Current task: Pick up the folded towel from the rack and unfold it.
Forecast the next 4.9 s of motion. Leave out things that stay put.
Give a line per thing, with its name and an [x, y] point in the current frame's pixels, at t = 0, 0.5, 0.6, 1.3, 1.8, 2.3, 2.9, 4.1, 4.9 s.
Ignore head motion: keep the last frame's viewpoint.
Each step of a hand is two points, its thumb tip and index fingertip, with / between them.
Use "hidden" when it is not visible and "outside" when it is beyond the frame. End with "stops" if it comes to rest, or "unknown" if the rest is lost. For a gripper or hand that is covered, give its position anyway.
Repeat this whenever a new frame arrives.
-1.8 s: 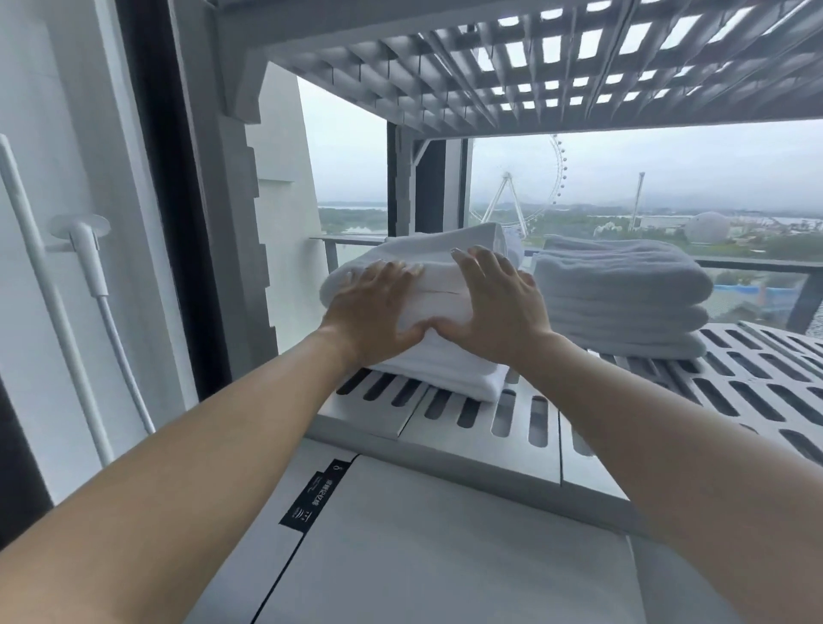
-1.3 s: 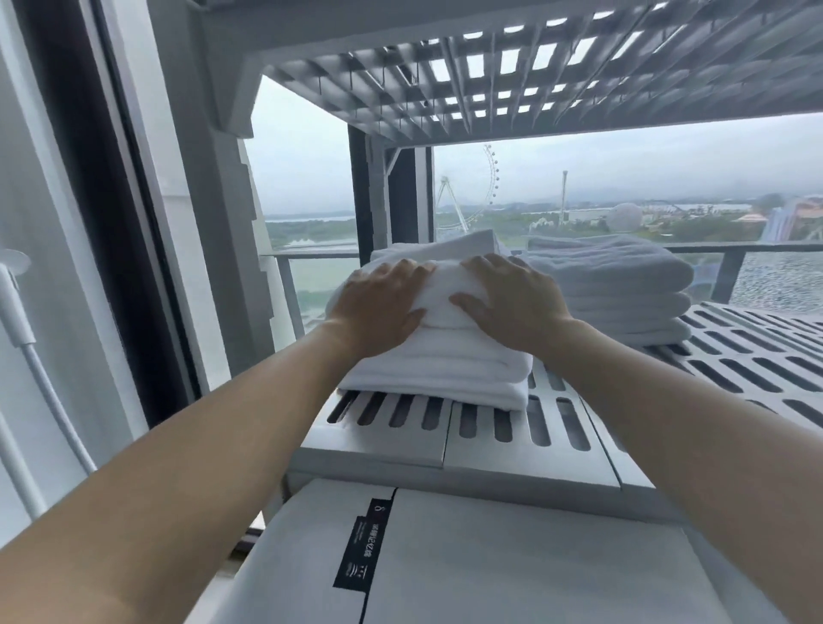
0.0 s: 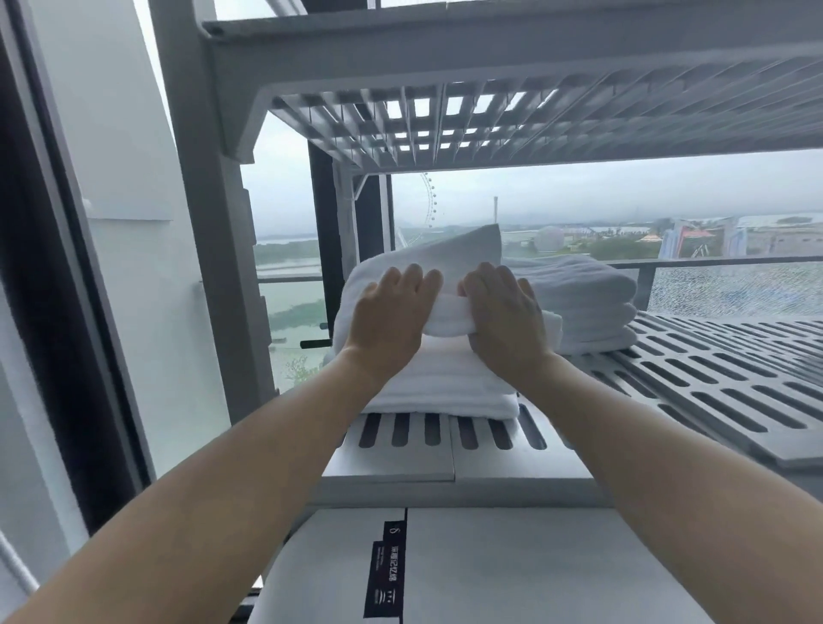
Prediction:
white towel: [447, 283] [669, 326] [731, 342] outside outside outside outside outside outside
left hand: [392, 327]/[421, 294] [574, 333]/[616, 299] [622, 347]/[672, 308] outside [821, 354]/outside outside outside outside outside
right hand: [492, 322]/[469, 298] [681, 341]/[675, 304] [733, 358]/[733, 311] outside outside outside outside outside outside

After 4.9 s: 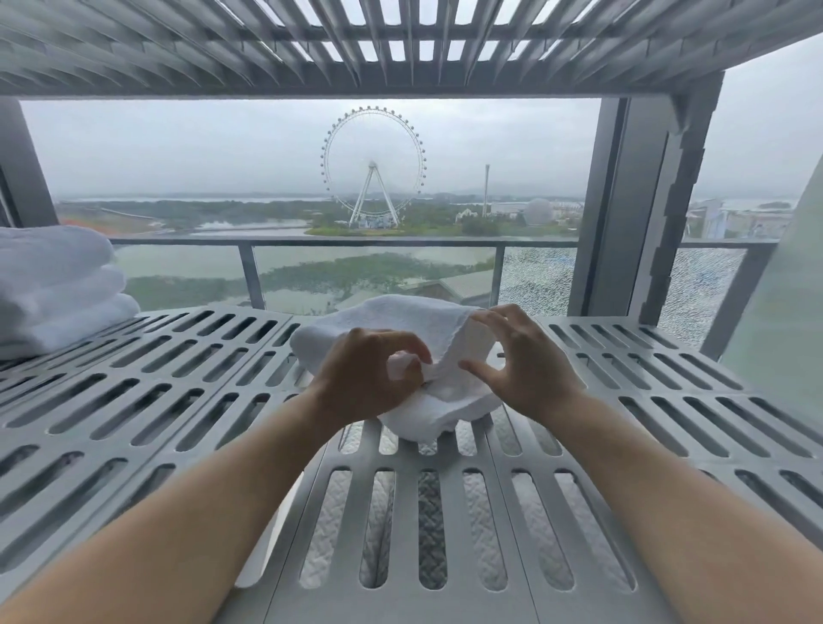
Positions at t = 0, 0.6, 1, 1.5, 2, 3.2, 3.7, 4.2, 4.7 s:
white towel: [414, 350] [413, 348] [396, 352] [351, 347] [360, 350] [441, 353] [487, 391] [509, 427] [513, 413]
left hand: [420, 360]/[431, 359] [426, 358]/[427, 331] [384, 321]/[408, 300] [303, 366]/[304, 332] [343, 368]/[378, 335] [374, 375]/[378, 341] [366, 408]/[401, 381] [415, 469]/[431, 426] [472, 398]/[497, 330]
right hand: [461, 362]/[469, 310] [452, 380]/[474, 364] [425, 391]/[417, 382] [382, 365]/[402, 333] [379, 389]/[386, 363] [449, 386]/[446, 377] [508, 433]/[510, 428] [494, 458]/[493, 406] [521, 362]/[501, 353]

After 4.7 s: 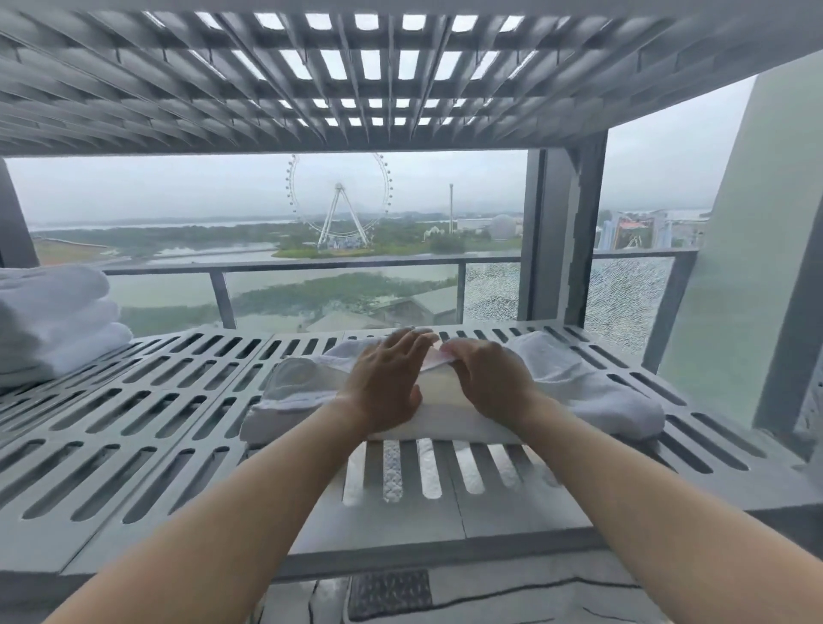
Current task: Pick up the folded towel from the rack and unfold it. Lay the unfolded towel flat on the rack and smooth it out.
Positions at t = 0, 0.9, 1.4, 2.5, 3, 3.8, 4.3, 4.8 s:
white towel: [450, 390] [443, 399] [442, 395] [435, 421] [428, 421] [393, 417] [385, 412] [403, 412]
left hand: [420, 381]/[436, 331] [409, 394]/[410, 371] [395, 333]/[404, 297] [425, 367]/[436, 366] [383, 341]/[385, 342] [351, 360]/[343, 359] [337, 353]/[344, 347] [376, 360]/[384, 357]
right hand: [453, 353]/[440, 347] [469, 384]/[457, 372] [465, 303]/[447, 294] [448, 376]/[433, 357] [400, 335]/[388, 330] [362, 358]/[358, 353] [366, 348]/[356, 343] [386, 353]/[373, 351]

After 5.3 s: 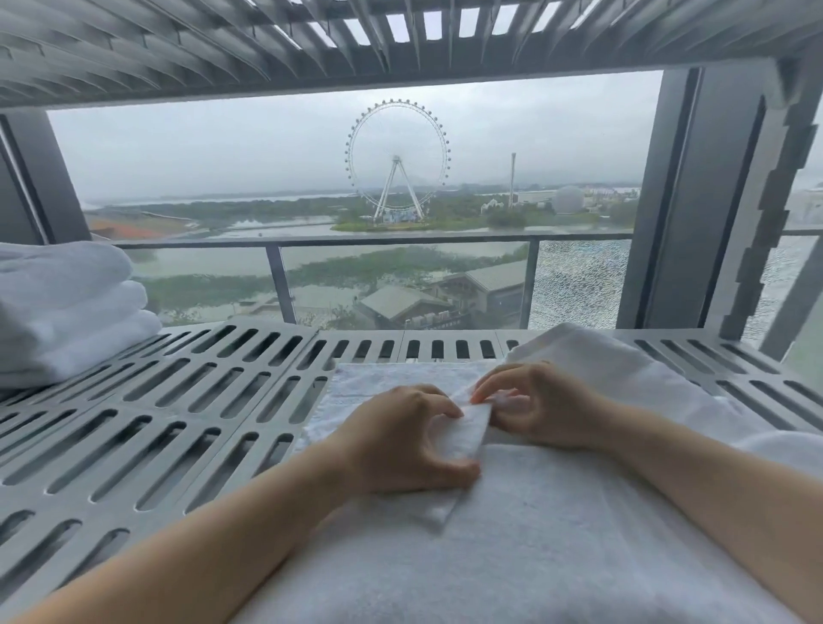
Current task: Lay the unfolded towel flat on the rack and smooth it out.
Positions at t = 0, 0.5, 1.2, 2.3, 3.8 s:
white towel: [514, 502] [492, 480] [483, 443] [469, 478] [458, 483]
left hand: [483, 470]/[468, 412] [391, 367]/[408, 350] [424, 356]/[417, 361] [414, 379]/[421, 376] [407, 376]/[400, 400]
right hand: [487, 416]/[469, 406] [476, 373]/[467, 354] [464, 358]/[480, 364] [436, 384]/[429, 381] [432, 372]/[428, 364]

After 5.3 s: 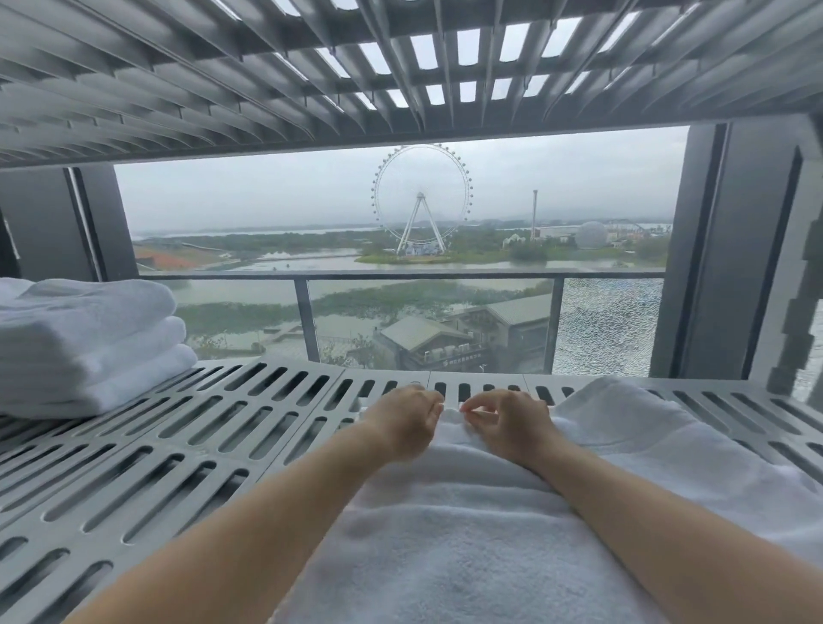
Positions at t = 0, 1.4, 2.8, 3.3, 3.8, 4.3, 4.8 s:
white towel: [489, 528] [568, 541] [593, 538] [596, 525] [602, 522] [601, 521] [617, 520]
left hand: [445, 400]/[442, 405] [520, 413]/[508, 409] [640, 402]/[619, 404] [629, 413]/[628, 403] [636, 409]/[623, 397] [621, 404]/[609, 412] [631, 397]/[640, 416]
right hand: [465, 406]/[456, 405] [587, 407]/[600, 416] [659, 421]/[646, 402] [652, 424]/[629, 394] [661, 422]/[666, 418] [652, 394]/[654, 390] [644, 400]/[657, 399]

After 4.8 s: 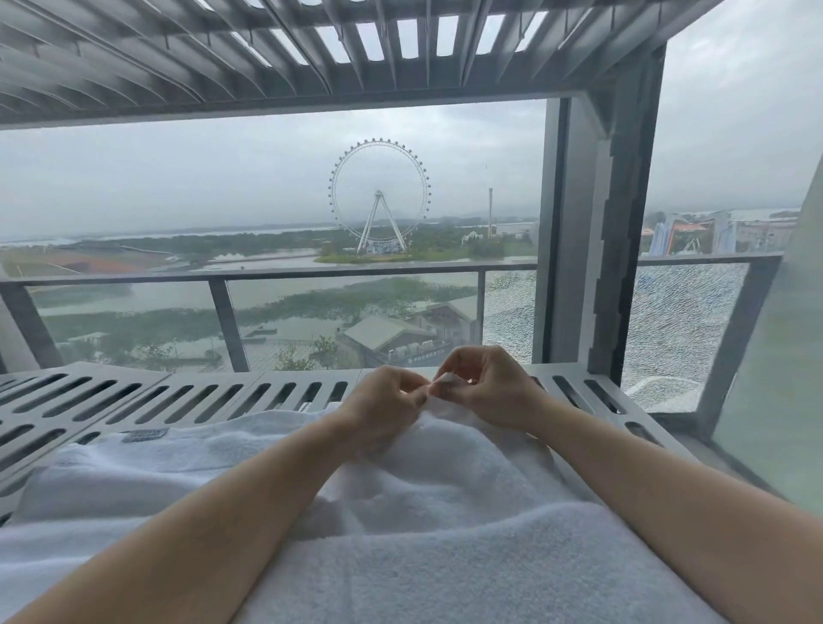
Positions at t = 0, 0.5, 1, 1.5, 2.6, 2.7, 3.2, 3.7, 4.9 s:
white towel: [386, 521] [380, 524] [382, 520] [382, 522] [336, 551] [335, 548] [323, 573] [297, 614] hidden
left hand: [427, 386]/[434, 405] [434, 379]/[431, 387] [436, 368]/[435, 368] [435, 392]/[424, 385] [356, 422]/[342, 405] [338, 420]/[323, 415] [267, 425]/[260, 413] [244, 462]/[226, 430] unknown
right hand: [428, 389]/[435, 387] [441, 383]/[458, 386] [442, 371]/[457, 367] [458, 379]/[458, 380] [375, 405]/[399, 405] [379, 405]/[401, 408] [386, 398]/[415, 403] [363, 464]/[394, 434] unknown

